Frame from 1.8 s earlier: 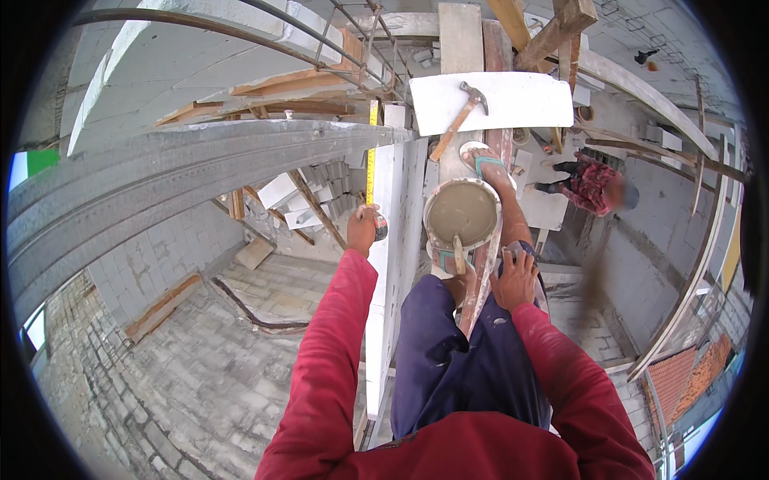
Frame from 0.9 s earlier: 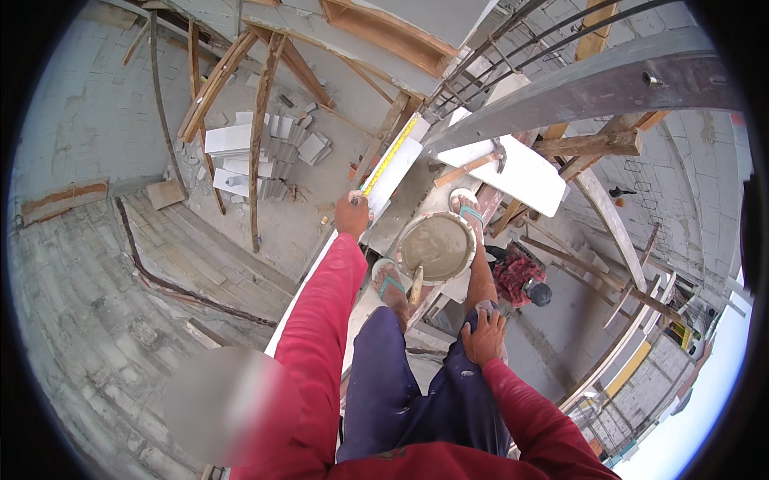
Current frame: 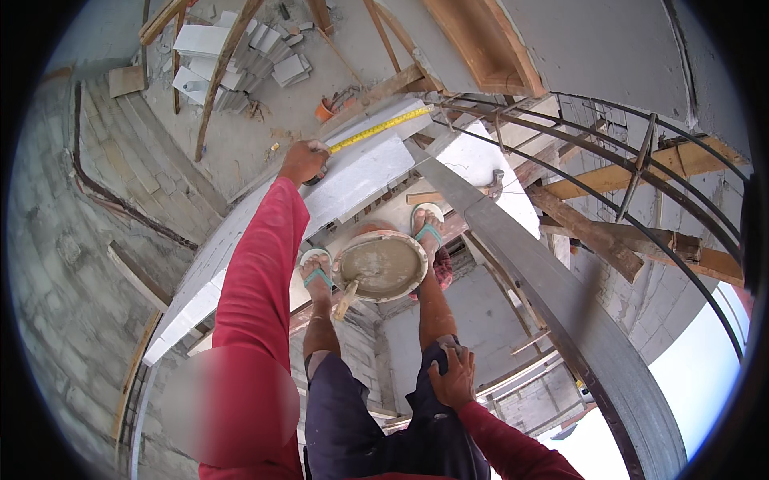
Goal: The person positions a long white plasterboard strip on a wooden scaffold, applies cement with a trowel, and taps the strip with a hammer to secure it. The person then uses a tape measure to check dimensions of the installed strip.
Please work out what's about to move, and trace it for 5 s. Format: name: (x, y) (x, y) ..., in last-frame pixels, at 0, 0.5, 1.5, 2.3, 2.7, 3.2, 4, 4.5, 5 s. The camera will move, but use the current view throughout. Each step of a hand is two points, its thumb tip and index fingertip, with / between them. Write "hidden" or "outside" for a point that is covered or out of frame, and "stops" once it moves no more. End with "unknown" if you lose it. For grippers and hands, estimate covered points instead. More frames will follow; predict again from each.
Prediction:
right hand: (434, 365)/(446, 346) (446, 361)/(456, 342) (453, 361)/(463, 343) (452, 357)/(461, 339) unknown

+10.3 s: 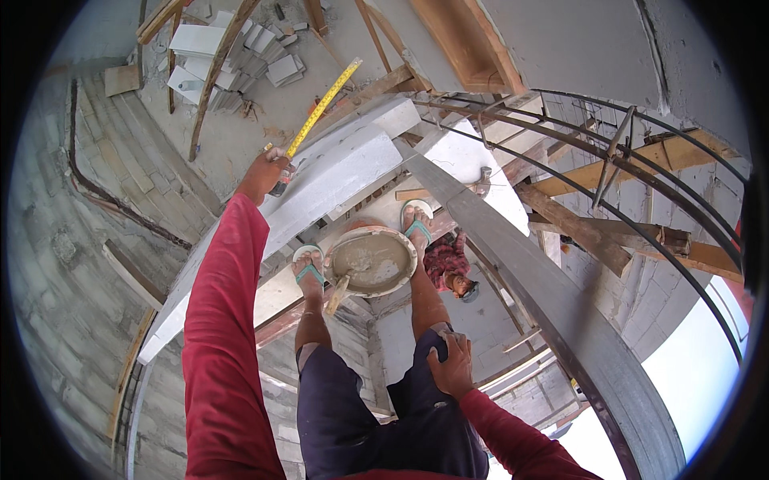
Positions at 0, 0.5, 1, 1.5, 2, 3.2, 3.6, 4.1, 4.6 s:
tape measure with yellow blade: (308, 126) (243, 240) (324, 343) (318, 355) (332, 366) (406, 366) (413, 335) (416, 319) hidden
left hand: (289, 158)/(292, 160) (242, 261)/(247, 262) (311, 358)/(317, 360) (308, 365)/(310, 365) (324, 360)/(323, 360) (285, 395)/(295, 380) (299, 382)/(305, 369) (304, 380)/(310, 367) (291, 388)/(293, 377)
right hand: (433, 351)/(445, 336) (394, 357)/(414, 344) (311, 381)/(325, 352) (301, 389)/(307, 368) (298, 395)/(313, 378) (400, 359)/(402, 360) (410, 332)/(409, 335) (391, 325)/(397, 329) (264, 384)/(257, 375)

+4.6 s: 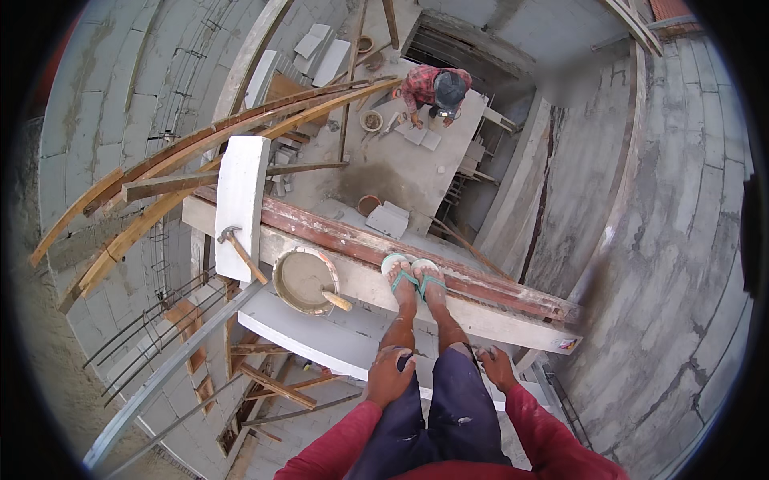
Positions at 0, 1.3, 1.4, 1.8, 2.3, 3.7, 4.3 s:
left hand: (411, 359)/(404, 351) (416, 370)/(408, 359) (419, 370)/(411, 360) (426, 368)/(417, 360) (468, 373)/(460, 364) (494, 377)/(486, 365) (501, 382)/(494, 374)
right hand: (480, 348)/(478, 349) (492, 404)/(487, 406) (495, 399)/(493, 400) (492, 388)/(493, 389) (504, 391)/(490, 394) (491, 396)/(500, 390) (504, 395)/(511, 388)

